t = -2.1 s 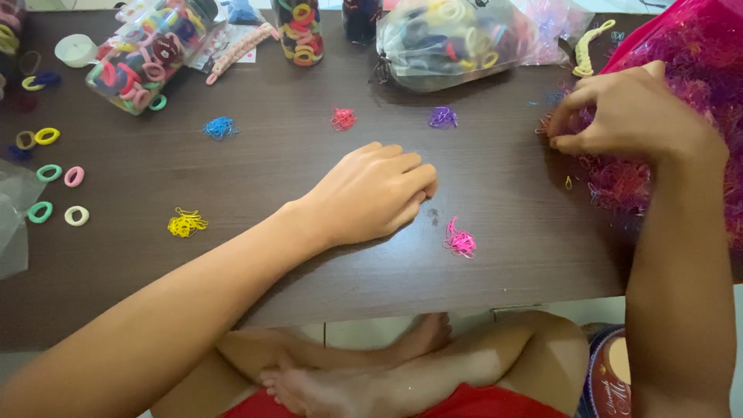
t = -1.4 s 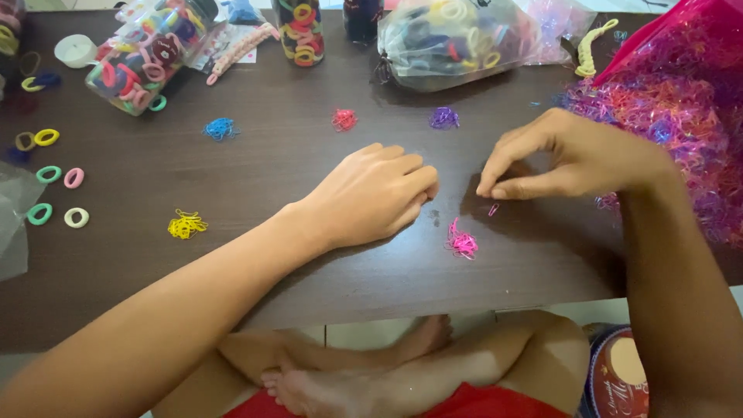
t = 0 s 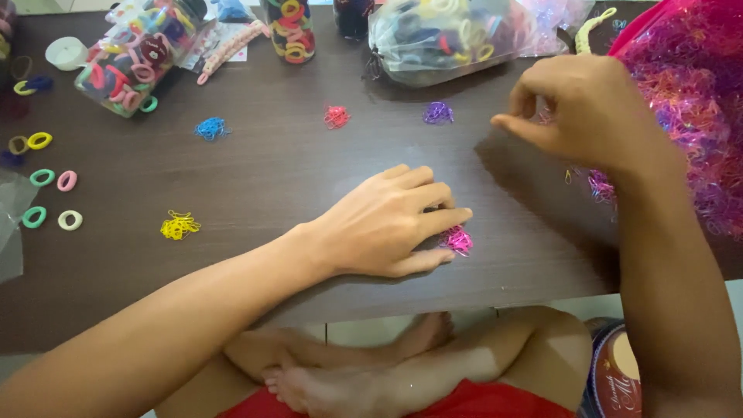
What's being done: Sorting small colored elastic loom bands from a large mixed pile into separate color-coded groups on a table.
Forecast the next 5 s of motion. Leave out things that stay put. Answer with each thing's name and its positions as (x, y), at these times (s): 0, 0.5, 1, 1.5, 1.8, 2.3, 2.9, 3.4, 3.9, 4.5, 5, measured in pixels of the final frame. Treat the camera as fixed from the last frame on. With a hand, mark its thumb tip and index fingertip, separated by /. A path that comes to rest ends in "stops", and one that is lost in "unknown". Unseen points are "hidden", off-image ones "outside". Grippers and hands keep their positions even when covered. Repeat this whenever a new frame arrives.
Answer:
blue loom band: (529, 99) (529, 99) (522, 96) (403, 167) (406, 164) (214, 79) hidden hidden hidden hidden hidden
left hand: (446, 250)/(461, 217) (448, 231)/(442, 200) (435, 213)/(423, 189) (397, 158)/(394, 153) (405, 166)/(393, 161) (202, 81)/(202, 69) (173, 87)/(164, 75) (322, 83)/(309, 72) (389, 145)/(375, 146) (390, 166)/(379, 171) (388, 168)/(378, 172)
right hand: (510, 121)/(525, 112) (583, 79)/(579, 61) (527, 97)/(540, 89) (414, 163)/(416, 154) (417, 153)/(419, 148) (441, 125)/(442, 110) (517, 60)/(513, 56) (548, 107)/(548, 97) (544, 115)/(558, 102) (545, 109)/(552, 103) (555, 111)/(544, 110)

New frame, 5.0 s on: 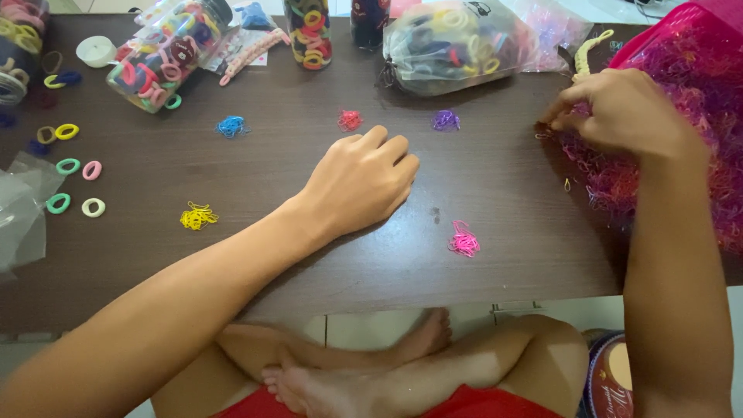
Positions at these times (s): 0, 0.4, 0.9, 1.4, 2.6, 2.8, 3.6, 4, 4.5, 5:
red loom band: hidden hidden (544, 137) (539, 134) (435, 168) (430, 168) (350, 108) hidden hidden hidden
purple loom band: hidden hidden hidden hidden hidden hidden hidden hidden (542, 86) (484, 98)
left hand: (403, 169)/(393, 172) (402, 167)/(393, 174) (403, 167)/(394, 173) (403, 166)/(393, 174) (432, 165)/(419, 157) (426, 163)/(415, 163) (342, 104)/(335, 108) (342, 101)/(335, 98) (422, 192)/(416, 187) (417, 192)/(409, 187)
right hand: (561, 123)/(550, 121) (552, 127)/(555, 119) (553, 111)/(557, 106) (546, 124)/(561, 116) (439, 165)/(442, 168) (437, 166)/(439, 170) (479, 128)/(494, 123) (590, 68)/(582, 73) (545, 89)/(552, 77) (495, 100)/(494, 91)

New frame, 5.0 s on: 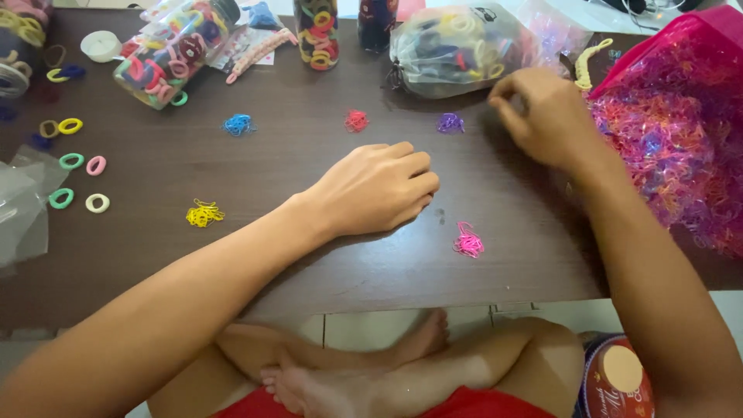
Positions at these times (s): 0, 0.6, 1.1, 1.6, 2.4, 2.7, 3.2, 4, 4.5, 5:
yellow loom band: hidden hidden hidden hidden (525, 102) (434, 159) (348, 131) (192, 201) hidden hidden
left hand: (425, 193)/(417, 187) (425, 193)/(417, 188) (426, 190)/(418, 186) (428, 191)/(420, 187) (430, 186)/(427, 175) (432, 168)/(423, 150) (331, 130)/(317, 123) (172, 205)/(173, 200) (342, 219)/(336, 206) (466, 189)/(458, 182)
right hand: (501, 104)/(500, 96) (514, 76)/(514, 73) (604, 89)/(610, 84) (569, 133)/(566, 119) (539, 106)/(534, 94) (441, 160)/(443, 157) (465, 142)/(467, 121) (481, 127)/(487, 108) (572, 118)/(562, 107) (558, 139)/(557, 125)

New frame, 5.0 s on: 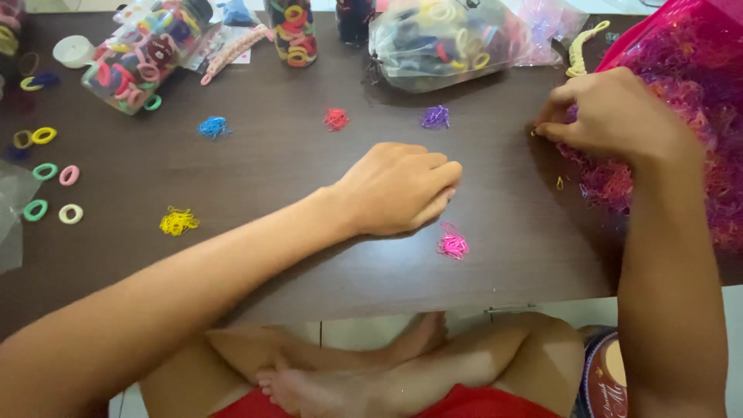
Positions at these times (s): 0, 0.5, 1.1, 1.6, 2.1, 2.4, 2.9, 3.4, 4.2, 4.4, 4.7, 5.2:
pink loom band: hidden hidden hidden hidden hidden hidden (558, 150) (451, 239) hidden hidden hidden hidden
left hand: (447, 190)/(439, 183) (446, 191)/(438, 187) (444, 192)/(437, 188) (441, 193)/(435, 187) (444, 194)/(438, 188) (444, 195)/(437, 191) (443, 193)/(438, 188) (442, 197)/(436, 190) (456, 219)/(440, 192) (466, 240)/(443, 204) (467, 260)/(453, 229) (465, 254)/(451, 234)
right hand: (548, 133)/(547, 118) (542, 118)/(544, 102) (575, 114)/(566, 102) (562, 110)/(555, 102) (577, 143)/(565, 118) (595, 142)/(574, 131) (574, 152)/(570, 140) (464, 241)/(450, 241) (502, 130)/(500, 120) (514, 108)/(514, 99) (517, 111)/(518, 100) (561, 68)/(568, 62)

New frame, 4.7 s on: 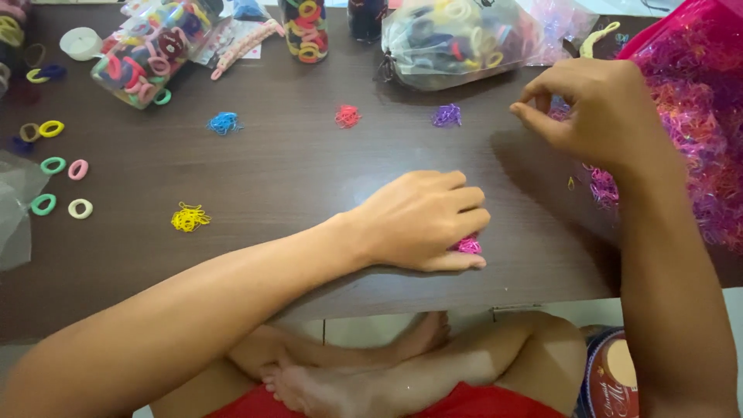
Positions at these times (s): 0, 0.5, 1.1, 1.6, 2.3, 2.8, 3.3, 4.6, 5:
blue loom band: hidden hidden (545, 90) (447, 135) (209, 107) hidden hidden hidden hidden
red loom band: hidden hidden hidden hidden hidden hidden hidden (436, 140) (373, 98)
left hand: (478, 256)/(465, 225) (475, 251)/(462, 230) (480, 231)/(456, 195) (452, 154)/(442, 126) (191, 98)/(161, 75) (211, 103)/(168, 88) (354, 59)/(316, 63) (426, 148)/(423, 138) (359, 84)/(353, 78)
right hand: (527, 108)/(528, 97) (570, 66)/(577, 60) (551, 88)/(568, 80) (448, 139)/(451, 137) (457, 127)/(459, 115) (461, 132)/(463, 124) (589, 72)/(588, 62) (443, 125)/(446, 133) (455, 110)/(451, 97)

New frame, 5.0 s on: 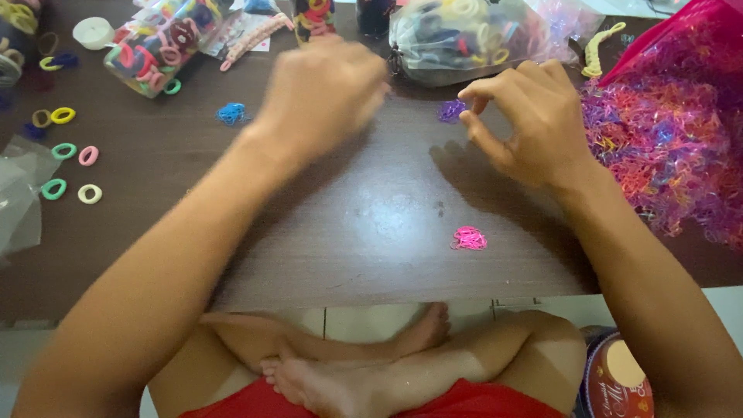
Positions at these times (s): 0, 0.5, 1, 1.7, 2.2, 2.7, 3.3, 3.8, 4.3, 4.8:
red loom band: (387, 92) (350, 98) hidden hidden hidden hidden hidden hidden hidden hidden
purple loom band: hidden hidden hidden hidden hidden hidden (562, 105) (560, 87) (469, 105) hidden
left hand: (374, 78)/(369, 71) (338, 86)/(338, 80) (362, 95)/(347, 59) (363, 109)/(360, 105) (407, 141)/(406, 127) (410, 155)/(406, 146) stops
right hand: (467, 106)/(464, 92) (475, 108)/(478, 99) (494, 102)/(494, 89) (547, 72)/(541, 62) (577, 100)/(570, 93) (574, 117)/(565, 103) (563, 105)/(568, 100) (572, 88)/(566, 78) (483, 108)/(481, 102) (473, 118)/(469, 94)

